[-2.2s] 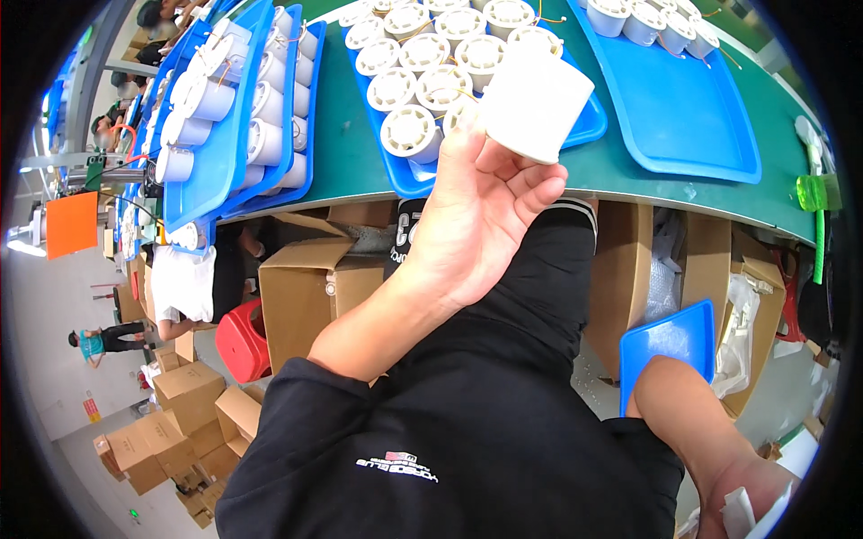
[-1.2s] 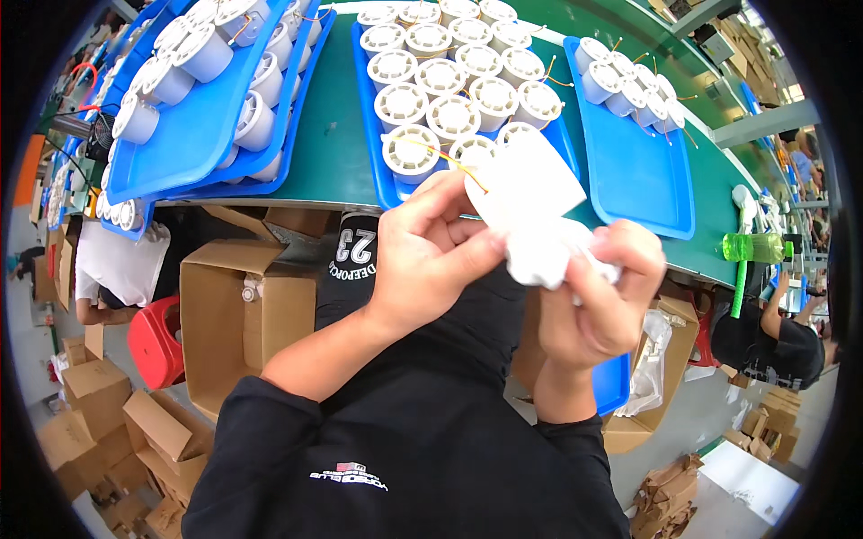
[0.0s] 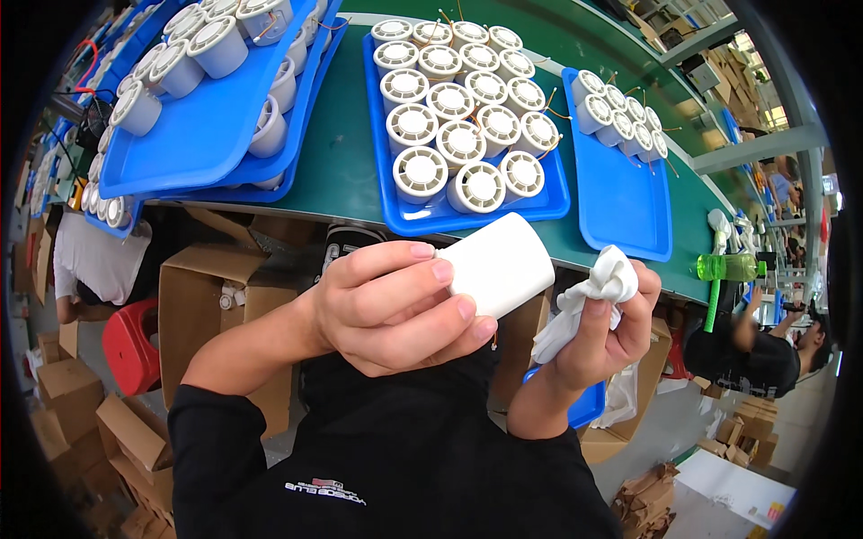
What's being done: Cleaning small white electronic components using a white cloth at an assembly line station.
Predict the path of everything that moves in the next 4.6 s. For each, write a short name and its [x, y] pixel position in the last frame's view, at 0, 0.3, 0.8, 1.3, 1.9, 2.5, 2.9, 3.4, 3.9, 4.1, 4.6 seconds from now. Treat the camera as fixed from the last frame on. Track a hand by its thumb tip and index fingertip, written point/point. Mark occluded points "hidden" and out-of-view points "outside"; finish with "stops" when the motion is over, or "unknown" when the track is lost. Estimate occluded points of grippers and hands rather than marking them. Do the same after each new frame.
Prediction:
white cylindrical component with wire: [496, 265] [496, 266] [480, 265] [486, 265] [533, 259] [670, 238] [649, 209] [597, 145] stops
white cylindrical component with wire: [136, 109] [136, 109] [136, 109] [136, 109] [136, 109] [136, 109] [136, 109] [136, 109] [136, 109] [149, 100] [76, 111]
white cloth: [593, 294] [586, 298] [533, 260] [603, 249] [615, 260] [650, 300] [648, 295] [634, 300] [609, 279] [568, 281] [477, 261]
left hand: [473, 313]/[470, 310] [473, 312]/[476, 309] [454, 304]/[462, 298] [448, 303]/[471, 307] [506, 278]/[533, 282] [657, 244]/[682, 255] [632, 204]/[663, 212] [601, 152]/[614, 132] [168, 64]/[148, 42] [147, 97]/[132, 90] [73, 135]/[75, 88]
right hand: [587, 289]/[604, 274] [564, 294]/[593, 278] [501, 277]/[538, 249] [593, 247]/[621, 235] [599, 267]/[632, 259] [649, 297]/[659, 295] [648, 296]/[657, 293] [642, 301]/[645, 296] [630, 285]/[623, 263] [592, 286]/[586, 259] [494, 251]/[512, 228]

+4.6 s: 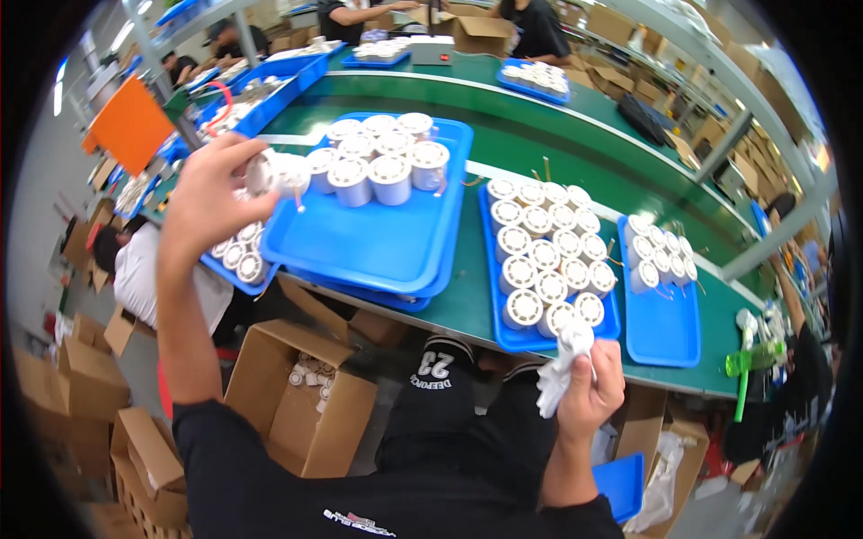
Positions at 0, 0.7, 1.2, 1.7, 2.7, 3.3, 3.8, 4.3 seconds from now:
white cylindrical component with wire: [276, 174] [524, 403] [537, 390] [543, 377] [548, 337] [539, 332] [531, 324] [533, 334]
white cloth: [565, 361] [536, 389] [567, 392] [561, 372] [616, 363] [614, 372] [606, 374] [563, 352]
left hand: [276, 195]/[277, 151] [504, 413]/[530, 380] [533, 410]/[541, 363] [538, 398]/[542, 357] [527, 336]/[538, 332] [517, 332]/[537, 334] [503, 323]/[553, 337] [504, 330]/[546, 332]
right hand: [575, 355]/[586, 342] [542, 386]/[540, 378] [571, 382]/[548, 362] [530, 405]/[558, 348] [612, 360]/[621, 344] [610, 374]/[619, 357] [606, 375]/[612, 359] [567, 359]/[565, 333]

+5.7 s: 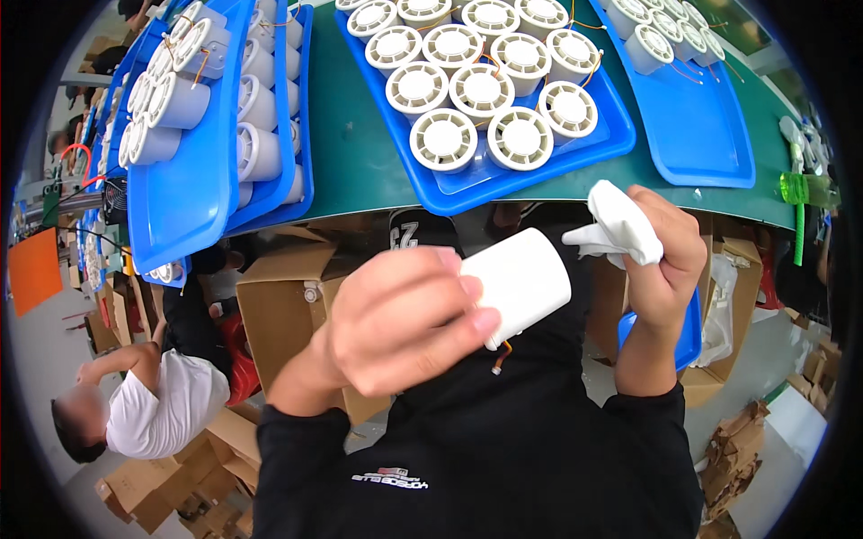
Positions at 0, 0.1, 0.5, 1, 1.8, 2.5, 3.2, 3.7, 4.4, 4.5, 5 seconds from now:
white cylindrical component with wire: [515, 284] [511, 288] [490, 283] [496, 294] [617, 100] [602, 112] stops
white cloth: [618, 225] [626, 238] [604, 297] [582, 316] [647, 293] [612, 282] [619, 325] [595, 378] [643, 443] [647, 437] [679, 409]
empty blue plastic tray: [659, 331] [659, 331] [659, 331] [659, 331] [659, 331] [659, 331] [659, 331] [655, 336] [644, 409] [644, 397] [663, 428]
left hand: [472, 316]/[484, 301] [471, 324]/[491, 321] [484, 336]/[478, 340] [480, 347]/[485, 353] [616, 113]/[622, 70] [448, 184]/[396, 134] [459, 204]/[407, 149] [424, 204]/[388, 162] [534, 254]/[545, 216] [549, 265]/[559, 228] [547, 284]/[551, 246]
right hand: [618, 239]/[604, 197] [626, 251]/[613, 212] [592, 310]/[595, 268] [570, 336]/[569, 295] [644, 299]/[651, 274] [616, 288]/[610, 274] [635, 302]/[626, 310] [620, 374]/[607, 368] [651, 435]/[649, 439] [653, 429]/[653, 432] [684, 459]/[689, 458]

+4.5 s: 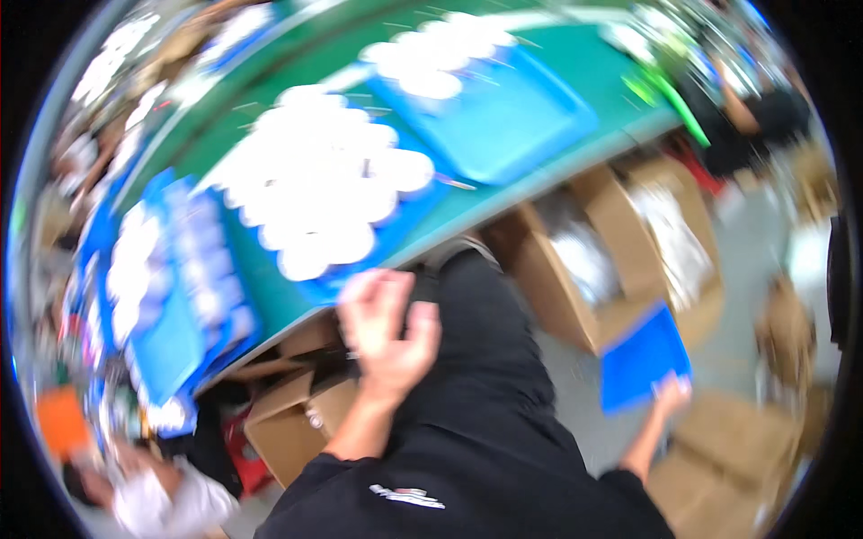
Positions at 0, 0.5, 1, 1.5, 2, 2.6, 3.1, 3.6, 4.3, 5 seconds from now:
white cylindrical component with wire: [137, 316] [137, 316] [137, 316] [137, 316] [137, 316] [132, 335] [265, 353] [350, 306] [371, 300] [337, 298]
white cloth: [670, 388] [667, 346] [645, 241] [457, 218] [457, 312] [385, 347] [268, 374] [341, 310] [391, 258] [407, 218]
empty blue plastic tray: [643, 358] [673, 371] [494, 106] [278, 200] [291, 197] stops
left hand: [421, 305]/[405, 276] [418, 319]/[395, 292] [371, 333]/[343, 300] [310, 290]/[290, 272] [133, 320]/[116, 307] [136, 344]/[117, 324] [282, 390]/[230, 356] [359, 341]/[319, 309] [387, 332]/[319, 293] [355, 340]/[299, 289]
right hand: [672, 378]/[674, 380] [715, 380]/[720, 375] [658, 184]/[651, 167] [456, 179]/[448, 179] [458, 296]/[451, 294] [406, 351]/[395, 344] [304, 393]/[271, 394] [352, 330]/[333, 295] [422, 289]/[382, 254] [459, 207]/[397, 177]

